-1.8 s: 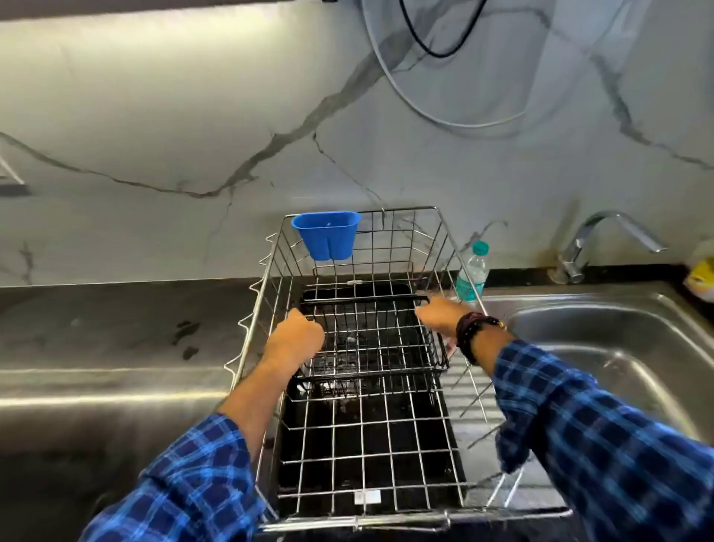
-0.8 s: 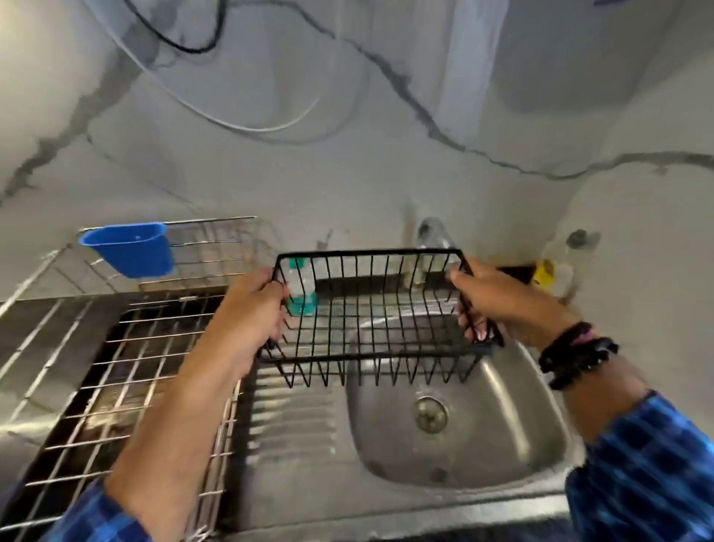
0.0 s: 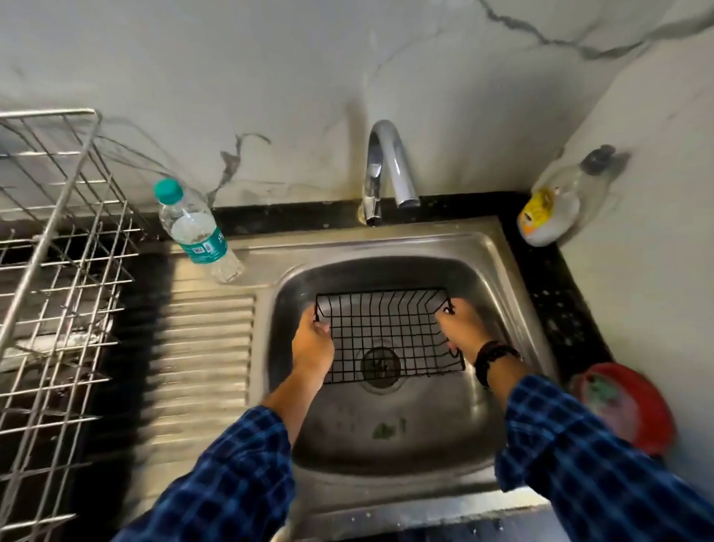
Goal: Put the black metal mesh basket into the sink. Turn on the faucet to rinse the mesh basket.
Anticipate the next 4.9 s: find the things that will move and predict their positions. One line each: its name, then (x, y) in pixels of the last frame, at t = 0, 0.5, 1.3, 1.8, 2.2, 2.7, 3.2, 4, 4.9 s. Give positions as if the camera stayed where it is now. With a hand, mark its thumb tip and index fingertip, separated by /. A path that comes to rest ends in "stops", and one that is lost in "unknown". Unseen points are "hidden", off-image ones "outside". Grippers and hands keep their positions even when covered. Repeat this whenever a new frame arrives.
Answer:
black wire mesh basket: (387, 335) (391, 335) (394, 333) (394, 333) (389, 332) (435, 288) (442, 281) (467, 240) (430, 236)
left hand: (318, 326)/(315, 305) (323, 334)/(318, 312) (387, 197)/(374, 188) (349, 216)/(352, 214) (349, 357)/(340, 354) (369, 309)/(364, 295) (365, 311)/(369, 305) (395, 316)/(411, 299) (365, 276)/(352, 237)
right hand: (439, 313)/(441, 309) (440, 317)/(439, 311) (452, 379)/(442, 374) (470, 374)/(461, 368) (450, 335)/(463, 324) (485, 300)/(524, 280) (386, 254)/(376, 259) (394, 290)/(386, 245) (387, 292)/(401, 260)

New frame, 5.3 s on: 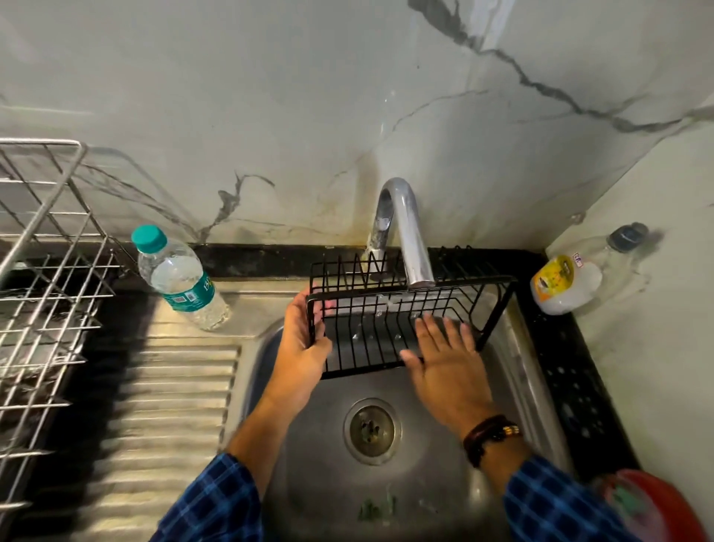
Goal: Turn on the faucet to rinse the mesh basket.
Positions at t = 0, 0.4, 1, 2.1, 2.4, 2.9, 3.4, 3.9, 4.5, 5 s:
black wire mesh basket: (407, 313) (375, 328) (362, 381) (439, 374) (440, 343) (455, 352) (436, 361) (416, 346) (397, 352) (388, 354)
left hand: (322, 342)/(316, 296) (319, 331)/(316, 293) (313, 356)/(308, 355) (357, 394)/(370, 392) (372, 376)/(377, 349) (374, 377)/(387, 343) (367, 392)/(374, 345) (353, 389)/(350, 324) (389, 381)/(385, 313) (346, 325)/(331, 303)
right hand: (406, 346)/(421, 320) (398, 358)/(405, 338) (403, 377)/(408, 378) (372, 332)/(374, 343) (381, 347)/(430, 309) (386, 336)/(371, 337) (399, 324)/(394, 334) (380, 315)/(374, 284) (395, 310)/(396, 302) (416, 302)/(407, 319)

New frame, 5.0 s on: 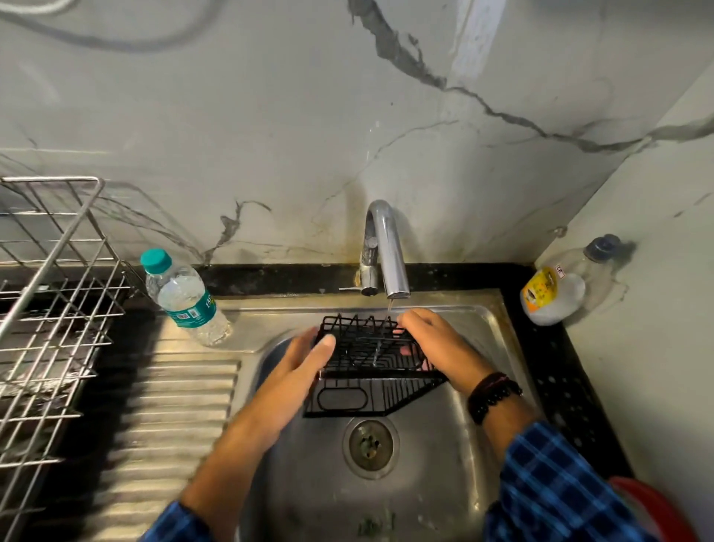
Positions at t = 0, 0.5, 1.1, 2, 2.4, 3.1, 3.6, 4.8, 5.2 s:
black wire mesh basket: (374, 363) (353, 383) (377, 367) (369, 370) (395, 371) (385, 362) (386, 377) (378, 367) (381, 358)
left hand: (332, 336)/(323, 317) (352, 330)/(349, 355) (363, 344)/(365, 333) (375, 326)/(376, 362) (389, 341)/(395, 327) (328, 318)/(354, 346) (356, 355)/(379, 374) (304, 388)/(335, 398) (303, 365)/(333, 391)
right hand: (401, 315)/(395, 331) (361, 335)/(389, 316) (397, 342)/(401, 338) (385, 309)/(369, 330) (403, 315)/(399, 334) (425, 314)/(405, 323) (374, 320)/(390, 358) (379, 321)/(399, 303) (318, 309)/(325, 280)

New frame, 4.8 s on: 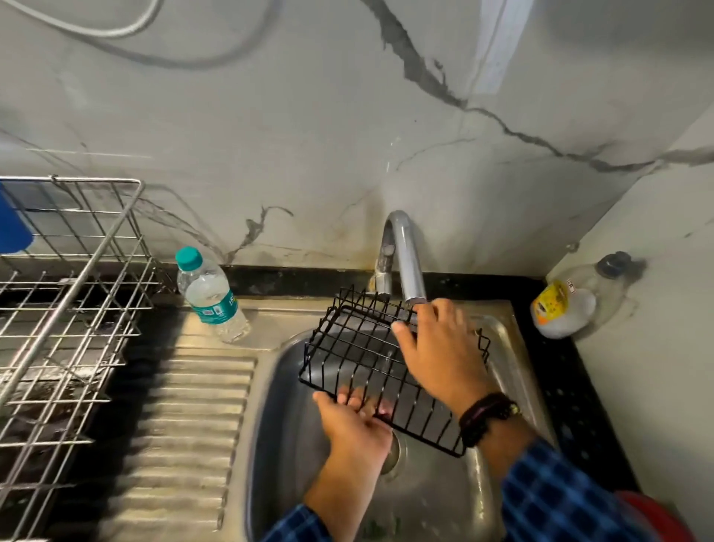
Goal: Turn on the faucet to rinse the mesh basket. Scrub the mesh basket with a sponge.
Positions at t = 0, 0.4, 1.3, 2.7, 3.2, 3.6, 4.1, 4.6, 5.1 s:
black wire mesh basket: (390, 369) (395, 360) (379, 367) (365, 383) (408, 367) (438, 397) (385, 443) (422, 445) (441, 486)
small green sponge: (624, 514) (624, 514) (624, 514) hidden hidden hidden (635, 536) (552, 491) (455, 440)
left hand: (319, 386)/(349, 396) (320, 363)/(348, 390) (333, 378)/(341, 408) (410, 393)/(388, 438) (330, 366)/(301, 346) (363, 408)/(362, 404) (308, 510)/(304, 450) (316, 503)/(323, 451) outside/(350, 476)
right hand: (394, 324)/(412, 308) (336, 310)/(343, 284) (445, 357)/(444, 351) (400, 338)/(427, 324) (483, 378)/(472, 361) (575, 368)/(517, 369) outside/(631, 530) outside/(607, 523) (454, 446)/(454, 435)

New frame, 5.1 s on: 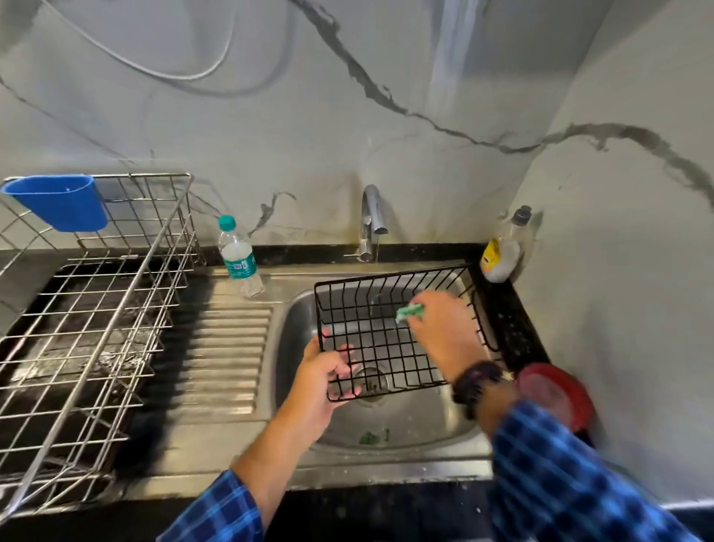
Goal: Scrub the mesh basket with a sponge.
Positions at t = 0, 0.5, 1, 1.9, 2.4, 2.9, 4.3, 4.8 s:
black wire mesh basket: (399, 333) (375, 311) (376, 301) (388, 293) (386, 287) (397, 299) (362, 291) (368, 296)
small green sponge: (409, 313) (409, 314) (410, 324) (350, 308) (345, 337) (332, 296) (387, 291) (382, 308)
left hand: (344, 371)/(343, 334) (325, 360)/(311, 316) (324, 346)/(310, 304) (334, 320)/(322, 286) (328, 318)/(316, 278) (334, 329)/(334, 291) (307, 322)/(301, 280) (311, 328)/(302, 286)
right hand: (409, 314)/(409, 310) (411, 309)/(413, 304) (421, 311)/(420, 303) (349, 297)/(342, 293) (343, 332)/(340, 332) (340, 302)/(335, 291) (393, 298)/(392, 283) (425, 314)/(419, 308)

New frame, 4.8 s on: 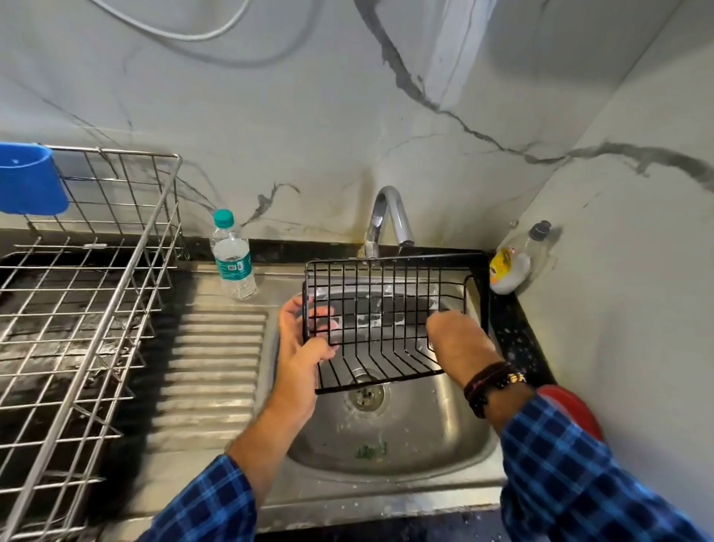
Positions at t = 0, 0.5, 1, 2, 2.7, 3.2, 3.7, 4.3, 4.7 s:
black wire mesh basket: (396, 320) (403, 319) (415, 314) (420, 303) (413, 302) (411, 305) (428, 320) (438, 349) (433, 327)
small green sponge: (402, 327) (396, 347) hidden hidden (384, 331) (453, 333) (420, 275) (408, 293) (439, 266)
left hand: (331, 354)/(319, 303) (344, 349)/(331, 294) (355, 345)/(342, 301) (357, 310)/(337, 281) (349, 304)/(333, 282) (349, 303)/(334, 281) (366, 314)/(354, 286) (385, 344)/(370, 287) (379, 340)/(376, 296)
right hand: (447, 336)/(438, 327) (405, 349)/(400, 350) (347, 345)/(343, 349) (346, 322)/(336, 324) (385, 337)/(383, 329) (462, 319)/(458, 320) (424, 273)/(426, 268) (432, 299)/(427, 296) (436, 274)/(440, 264)

